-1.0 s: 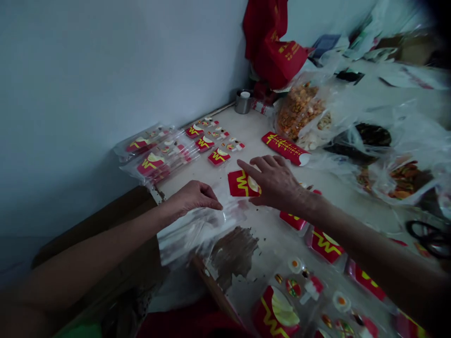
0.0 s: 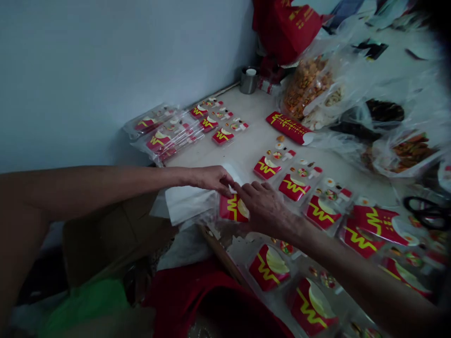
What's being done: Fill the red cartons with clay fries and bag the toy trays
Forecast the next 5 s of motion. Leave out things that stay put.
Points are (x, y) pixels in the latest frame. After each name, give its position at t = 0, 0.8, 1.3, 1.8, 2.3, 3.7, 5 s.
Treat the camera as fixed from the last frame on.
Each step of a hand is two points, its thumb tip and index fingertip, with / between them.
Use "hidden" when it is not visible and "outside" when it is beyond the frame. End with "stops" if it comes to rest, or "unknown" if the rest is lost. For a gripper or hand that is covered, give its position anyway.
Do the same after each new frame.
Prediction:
toy tray with red fries carton: (245, 210) (239, 195) (242, 197) (242, 195) (240, 195) (180, 163) (180, 163)
toy tray with red fries carton: (229, 131) (229, 131) (229, 131) (229, 131) (229, 131) (229, 131) (243, 121)
clear plastic sleeve bag: (211, 205) (229, 192) (236, 194) (237, 193) (238, 195) (180, 163) (180, 163)
clear plastic sleeve bag: hidden hidden hidden hidden hidden (211, 190) (211, 172)
left hand: (231, 196)/(237, 192) (227, 195)/(228, 185) (230, 191)/(231, 188) (229, 191)/(232, 185) (245, 199)/(244, 201) (219, 174)/(213, 169) (229, 155)/(226, 161)
right hand: (237, 222)/(233, 185) (246, 221)/(255, 199) (246, 225)/(256, 199) (247, 224)/(257, 199) (246, 222)/(261, 190) unknown

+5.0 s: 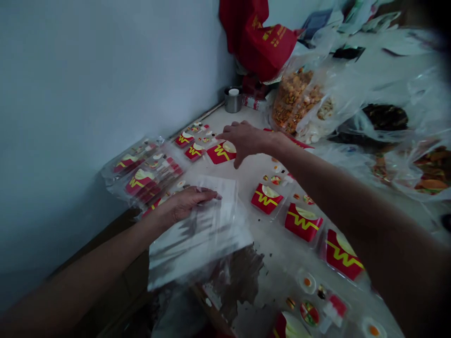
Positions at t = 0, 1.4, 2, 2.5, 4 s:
toy tray with red fries carton: (232, 148) (344, 229) (318, 229) (330, 238) (285, 287)
clear plastic sleeve bag: (201, 221) (236, 285) (214, 272) (213, 280) (218, 301)
left hand: (219, 197)/(218, 200) (288, 262)/(267, 241) (261, 252)/(254, 226) (253, 247)/(237, 238) (251, 276)/(251, 262)
right hand: (232, 167)/(219, 141) (322, 237)/(337, 192) (304, 241)/(307, 199) (311, 250)/(323, 204) (285, 305)/(265, 253)

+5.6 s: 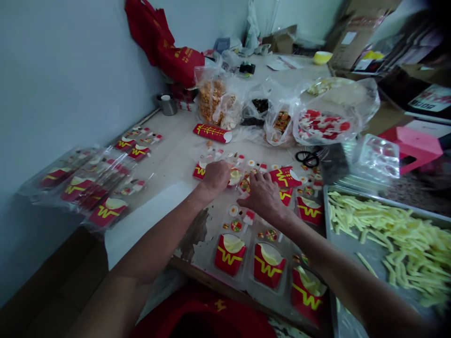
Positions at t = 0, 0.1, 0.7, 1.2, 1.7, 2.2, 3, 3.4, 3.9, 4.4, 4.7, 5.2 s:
toy tray with red fries carton: (236, 177) (235, 176) (225, 178) (190, 177) (107, 200) (115, 196) stops
toy tray with red fries carton: (144, 148) (144, 148) (144, 148) (144, 148) (144, 148) (144, 148) (162, 135) (219, 148) (255, 155) (248, 158) (239, 169) (237, 185)
clear plastic sleeve bag: (227, 176) (227, 175) (223, 178) (190, 177) (107, 200) (115, 196) stops
clear plastic sleeve bag: hidden hidden hidden hidden hidden (159, 216) (144, 213) (138, 206) (167, 204) (177, 205) (176, 202) (180, 206)
left hand: (226, 171)/(226, 171) (225, 170)/(226, 170) (221, 175)/(224, 176) (217, 202)/(219, 171) (132, 197)/(133, 181) (169, 197)/(165, 197) (158, 189)/(161, 190) (165, 172)/(165, 177) (204, 172)/(196, 172) (213, 181)/(204, 179) (211, 181)/(204, 180) (212, 185)/(209, 182)
right hand: (240, 200)/(249, 176) (239, 198)/(248, 175) (243, 182)/(242, 186) (222, 183)/(225, 186) (170, 157)/(174, 157) (158, 149)/(142, 139) (160, 150)/(150, 126) (216, 163)/(204, 137) (246, 172)/(235, 136) (241, 170)/(237, 137) (232, 181)/(228, 150) (237, 198)/(222, 170)

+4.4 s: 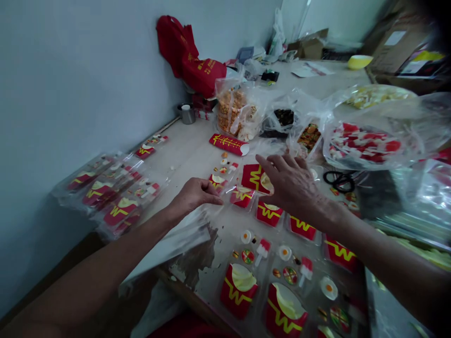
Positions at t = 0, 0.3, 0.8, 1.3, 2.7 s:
toy tray with red fries carton: (268, 180) (255, 191) (252, 208) (246, 219) (228, 194)
clear plastic sleeve bag: (185, 228) (184, 223) (188, 227) (199, 231) (226, 194)
left hand: (226, 203)/(216, 198) (223, 202)/(216, 198) (224, 207)/(221, 201) (225, 220)/(228, 213) (216, 188)/(219, 193)
right hand: (259, 193)/(256, 156) (247, 204)/(245, 169) (251, 223)/(237, 190) (247, 233)/(224, 200) (259, 201)/(261, 206)

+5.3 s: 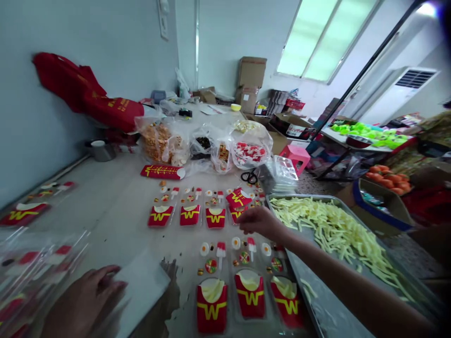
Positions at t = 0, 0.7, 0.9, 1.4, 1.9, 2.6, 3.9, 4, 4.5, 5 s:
toy tray with red fries carton: (34, 206) (34, 206) (34, 206) (71, 202) (154, 178) (209, 195) (209, 232) (209, 230) (203, 217) (200, 211)
clear plastic sleeve bag: hidden (114, 305) (108, 314) (115, 304) (90, 305) (138, 283) (153, 275) (157, 267) (170, 222) (189, 212)
right hand: (239, 226)/(235, 223) (129, 201)/(106, 189) (69, 211)/(28, 208) (53, 209)/(57, 199) (150, 194)/(133, 173) (204, 209)/(192, 180) (210, 248)/(189, 222) (211, 247)/(190, 223) (195, 233)/(190, 203) (211, 230)/(211, 202)

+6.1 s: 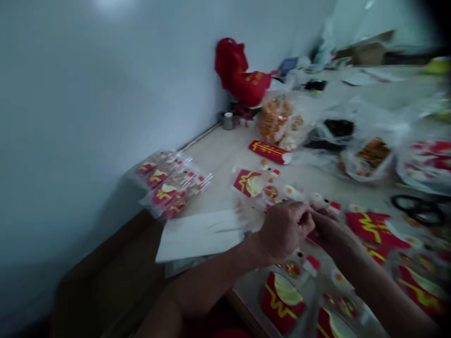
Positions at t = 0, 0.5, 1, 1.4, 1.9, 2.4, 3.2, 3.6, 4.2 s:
toy tray with red fries carton: (261, 188) (161, 179) (152, 169) (146, 162) stops
toy tray with red fries carton: (258, 182) (258, 182) (258, 182) (258, 182) (258, 182) (259, 168) (307, 173) (323, 178) (321, 179)
clear plastic sleeve bag: (261, 188) (161, 179) (152, 169) (146, 162) stops
clear plastic sleeve bag: hidden hidden hidden (204, 233) (205, 231) (211, 212) (226, 207) (232, 216) (238, 225)
left hand: (308, 220)/(312, 214) (168, 190)/(162, 165) unknown
right hand: (297, 210)/(298, 211) (180, 158)/(187, 161) (215, 159)/(217, 159) (276, 187)/(277, 188) (266, 191)/(243, 177) (263, 180)/(244, 162) (300, 190)/(290, 154) (315, 193)/(304, 155) (312, 194)/(308, 157)

